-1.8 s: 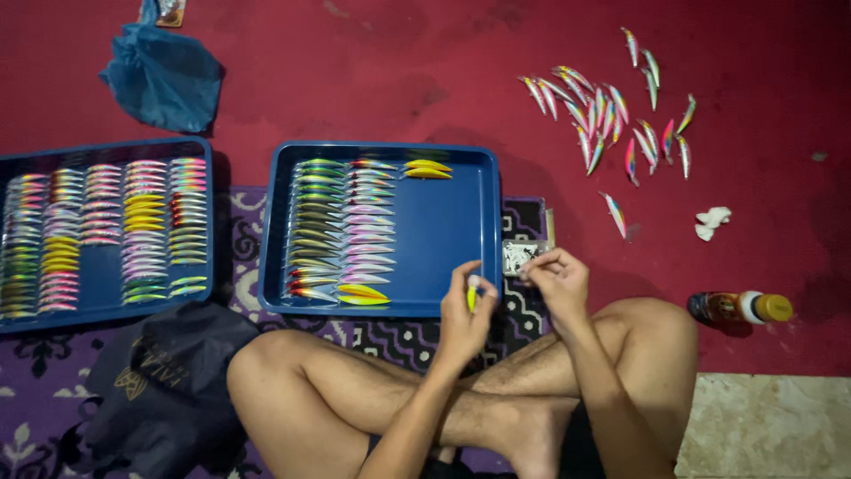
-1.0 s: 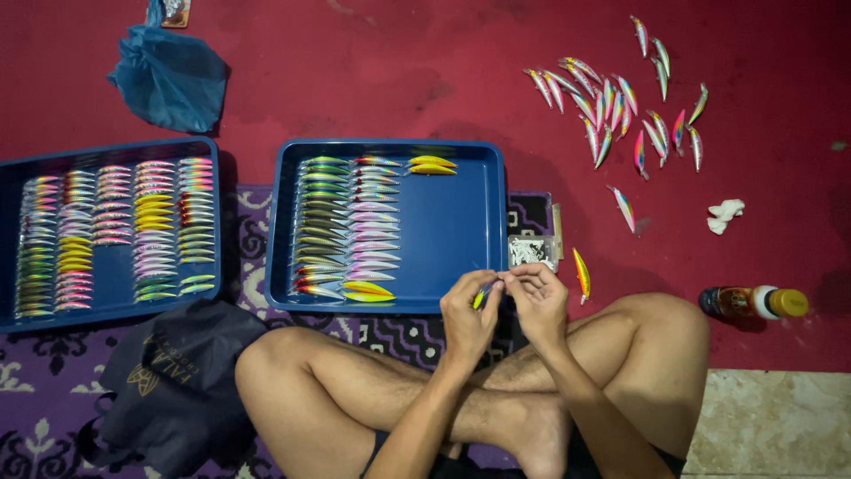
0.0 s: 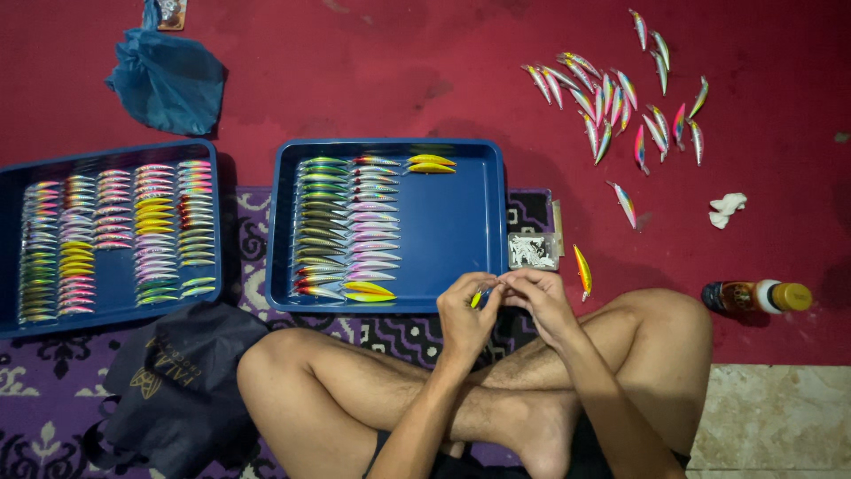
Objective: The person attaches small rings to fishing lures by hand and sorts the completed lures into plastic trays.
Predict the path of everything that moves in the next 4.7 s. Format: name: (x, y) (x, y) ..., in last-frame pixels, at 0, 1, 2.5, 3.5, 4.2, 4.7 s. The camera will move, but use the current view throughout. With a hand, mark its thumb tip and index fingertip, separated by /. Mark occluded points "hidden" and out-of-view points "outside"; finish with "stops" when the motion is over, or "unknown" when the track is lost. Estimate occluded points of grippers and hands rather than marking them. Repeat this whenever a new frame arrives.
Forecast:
yellow fishing lure: (477, 297) (447, 345) (475, 289) (480, 281) stops
left hand: (502, 284)/(499, 286) (486, 337)/(486, 336) (469, 287)/(472, 270) (475, 282)/(475, 268) stops
right hand: (506, 276)/(500, 277) (523, 272)/(519, 267) (485, 294)/(480, 290) (490, 287)/(489, 270) stops

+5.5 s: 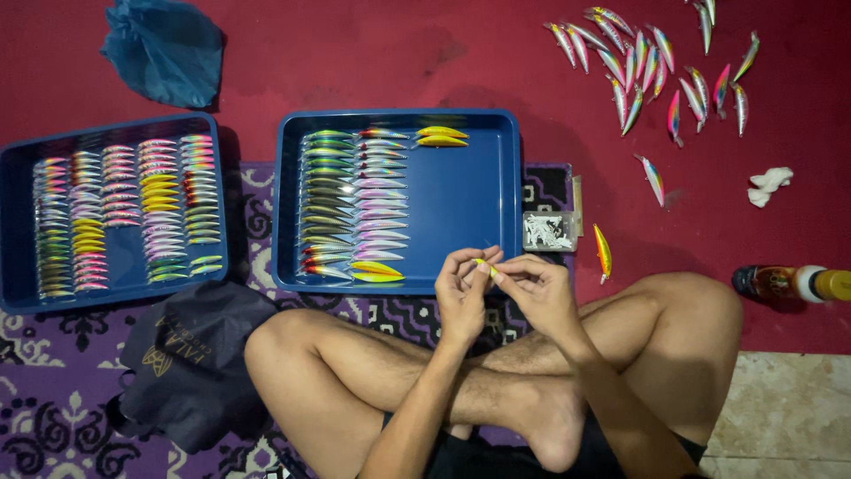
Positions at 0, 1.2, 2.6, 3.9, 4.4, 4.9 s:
yellow fishing lure: (488, 269) (436, 158) (443, 150) stops
yellow fishing lure: (602, 250) (602, 250) (602, 250) (493, 262) (494, 270) (497, 272)
left hand: (485, 264)/(482, 254) (469, 249)/(437, 231) (475, 251)/(461, 239) (485, 260)/(481, 240) stops
right hand: (490, 276)/(492, 265) (441, 162)/(441, 155) (450, 159)/(448, 146) (515, 257)/(506, 261) (549, 242)/(551, 237) (556, 237)/(550, 229)

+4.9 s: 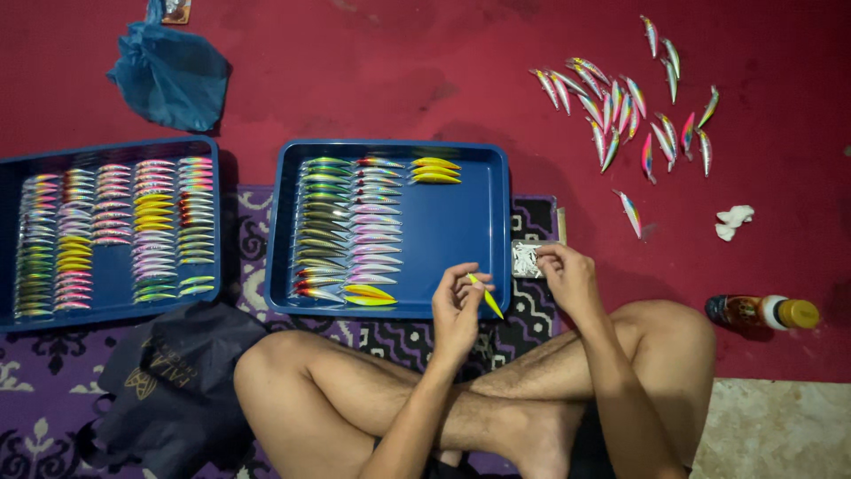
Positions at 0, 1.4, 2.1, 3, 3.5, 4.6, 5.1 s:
yellow fishing lure: (485, 295) (481, 298) (487, 294) (482, 295) (481, 299) (471, 297) (447, 347)
left hand: (479, 283)/(475, 265) (498, 287)/(498, 282) (493, 291)/(492, 288) (494, 288)/(492, 282) (497, 288)/(498, 286) (481, 289)/(481, 288) (483, 335)/(486, 336)
right hand: (542, 262)/(536, 254) (512, 278)/(500, 278) (501, 282)/(497, 277) (496, 279)/(492, 273) (498, 282)/(492, 277) (504, 284)/(502, 280) (518, 273)/(516, 267)

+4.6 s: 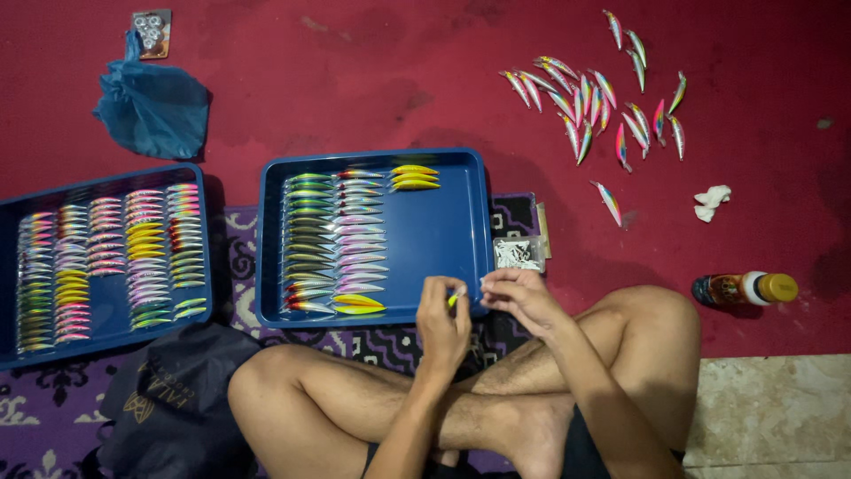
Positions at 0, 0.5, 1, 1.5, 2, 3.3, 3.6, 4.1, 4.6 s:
yellow fishing lure: (453, 299) (439, 351) (451, 330) (464, 305) (462, 289) stops
left hand: (460, 290)/(461, 290) (473, 336)/(476, 337) (495, 357)/(498, 358) (467, 292)/(458, 272) (458, 286)/(453, 271) (448, 290)/(453, 268) (453, 289)/(453, 270) stops
right hand: (486, 284)/(484, 281) (498, 272)/(496, 267) (510, 267)/(510, 259) (494, 276)/(493, 269) (471, 292)/(467, 291) (468, 289)/(463, 285) (470, 289)/(467, 276) stops

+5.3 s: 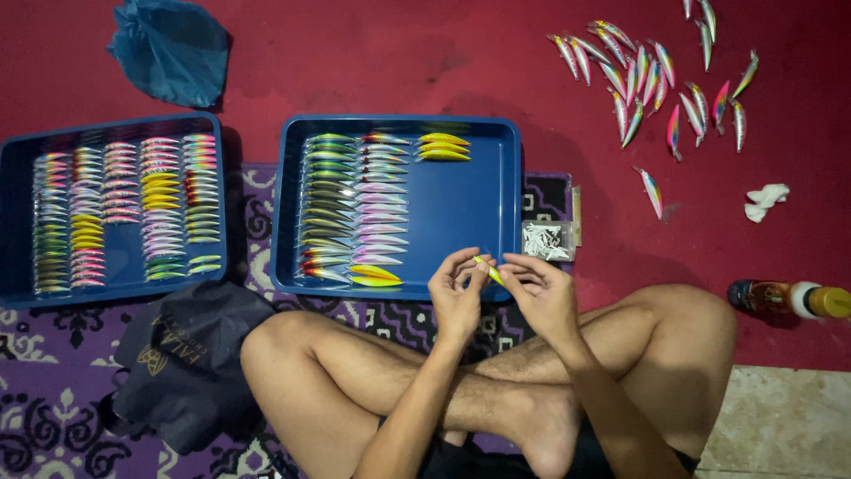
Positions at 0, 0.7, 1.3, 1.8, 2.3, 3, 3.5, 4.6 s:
yellow fishing lure: (492, 271) (492, 274) (454, 187) (436, 165) (437, 164) stops
left hand: (487, 263)/(478, 250) (484, 261)/(470, 247) (462, 253)/(446, 241) (477, 254)/(474, 252) (480, 255)/(478, 254) (486, 257)/(484, 255) (488, 258)/(488, 255) (524, 337)/(538, 326)
right hand: (499, 275)/(504, 257) (487, 282)/(492, 269) (459, 195)/(457, 186) (437, 170)/(436, 158) (434, 168)/(438, 156) (436, 168)/(437, 149) (450, 169)/(453, 149) (557, 245)/(546, 238)

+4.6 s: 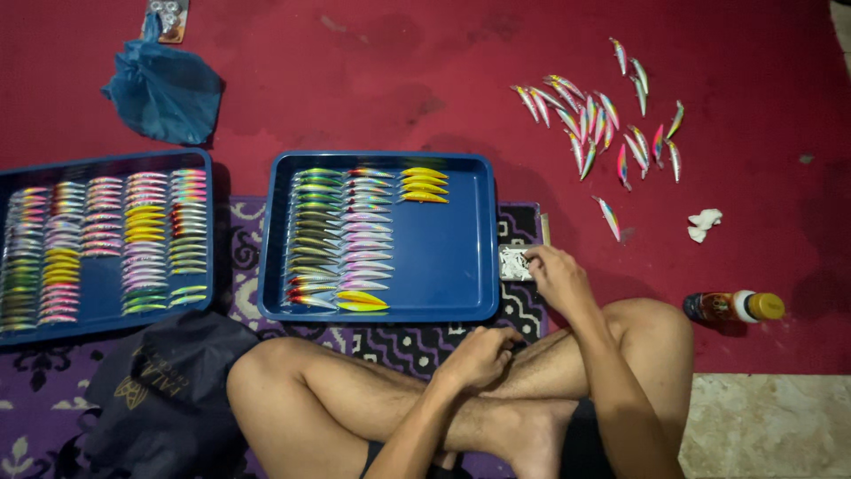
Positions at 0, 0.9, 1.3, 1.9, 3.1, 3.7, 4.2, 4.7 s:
small white lure part: hidden (504, 281) (499, 283) (496, 287) (513, 274) (551, 262) (573, 255) (645, 239)
left hand: (511, 350)/(523, 339) (503, 295)/(504, 287) (505, 291)/(501, 288) (499, 290)/(498, 291) (475, 343)/(479, 336) (477, 345)/(481, 345) (525, 358)/(522, 353) (614, 211)/(597, 201)
right hand: (535, 264)/(524, 258) (507, 286)/(511, 273) (504, 284)/(501, 275) (501, 283)/(494, 285) (519, 279)/(513, 275) (557, 268)/(554, 261) (577, 263)/(575, 256) (648, 245)/(645, 239)

